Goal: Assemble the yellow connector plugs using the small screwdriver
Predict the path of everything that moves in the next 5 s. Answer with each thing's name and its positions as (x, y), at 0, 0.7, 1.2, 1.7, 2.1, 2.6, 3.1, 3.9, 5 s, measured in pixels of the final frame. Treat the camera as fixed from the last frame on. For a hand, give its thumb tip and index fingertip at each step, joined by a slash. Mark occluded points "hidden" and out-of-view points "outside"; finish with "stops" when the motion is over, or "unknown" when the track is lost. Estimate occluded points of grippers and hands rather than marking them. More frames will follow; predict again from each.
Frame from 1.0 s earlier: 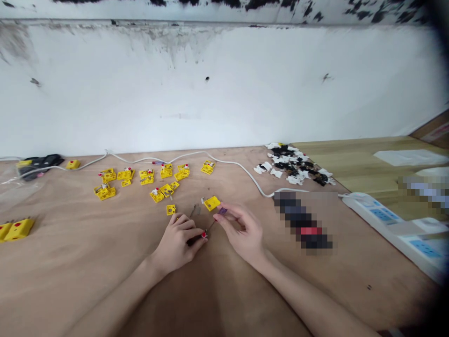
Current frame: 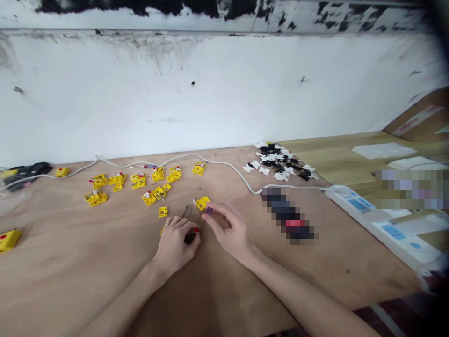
right hand: (207, 216)/(206, 206) (214, 215)/(217, 203) (215, 215)/(219, 204) (215, 216)/(220, 205) (216, 215)/(220, 204) (214, 217)/(219, 205) (214, 217)/(219, 206) (212, 221)/(213, 210) (216, 222)/(208, 212)

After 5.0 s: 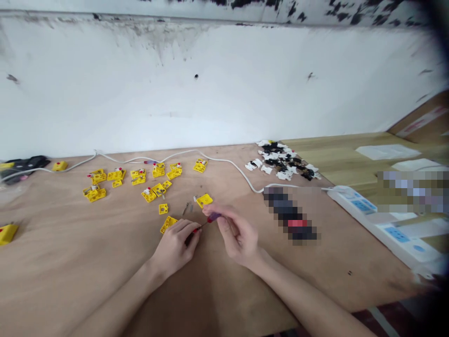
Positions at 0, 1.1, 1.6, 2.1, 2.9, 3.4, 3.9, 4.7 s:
small purple-handled screwdriver: (209, 220) (210, 222) (209, 224) (207, 224) (208, 225) (216, 213) (212, 219) hidden
left hand: (199, 232)/(204, 230) (198, 232)/(203, 230) (199, 233)/(203, 231) (199, 233)/(203, 231) (200, 234)/(203, 232) (198, 234)/(203, 232) (199, 232)/(202, 232) (193, 227)/(197, 223)
right hand: (218, 221)/(211, 210) (218, 222)/(214, 212) (217, 225)/(212, 215) (215, 228)/(212, 216) (215, 228)/(210, 215) (210, 213)/(205, 205) (206, 218)/(200, 215) (199, 227)/(195, 224)

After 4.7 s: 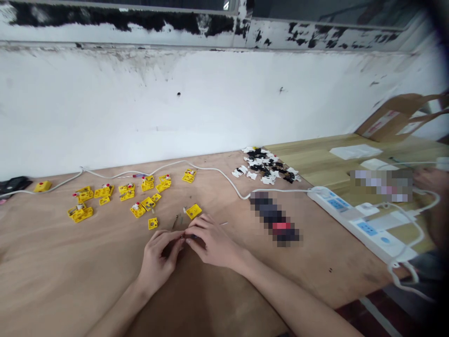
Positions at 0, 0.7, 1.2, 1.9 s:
left hand: (182, 240)/(186, 236) (184, 247)/(193, 244) (194, 256)/(201, 257) (195, 256)/(199, 256)
right hand: (188, 240)/(184, 237) (194, 234)/(189, 236) (276, 197)/(267, 195) (275, 199)/(276, 188)

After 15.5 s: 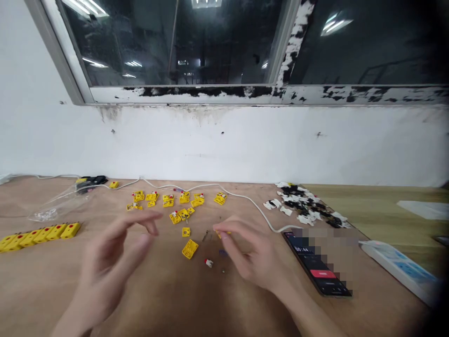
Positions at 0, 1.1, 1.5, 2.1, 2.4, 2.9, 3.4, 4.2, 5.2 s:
small purple-handled screwdriver: hidden (239, 255) (240, 237) hidden hidden hidden hidden hidden (243, 237)
small red and white switch: (208, 263) (208, 263) (208, 263) (222, 247) (228, 240) (229, 238) (223, 241) (227, 246) hidden
open yellow connector housing: (190, 249) (203, 263) (203, 262) (194, 252) (193, 249) (201, 254) (202, 258) (201, 254) (201, 261)
left hand: (146, 239)/(154, 224) (199, 269)/(198, 254) (183, 238)/(187, 233) (196, 255)/(200, 248) (196, 254)/(199, 246) (200, 261)/(209, 249) (211, 277)/(215, 279) (180, 242)/(183, 240) (195, 268)/(200, 257)
right hand: (226, 238)/(215, 233) (235, 239)/(230, 240) (239, 238)/(235, 233) (223, 241)/(217, 231) (227, 236)/(223, 229) (229, 243)/(223, 240) (226, 246)/(219, 241) (231, 247)/(222, 241) (212, 250)/(209, 252)

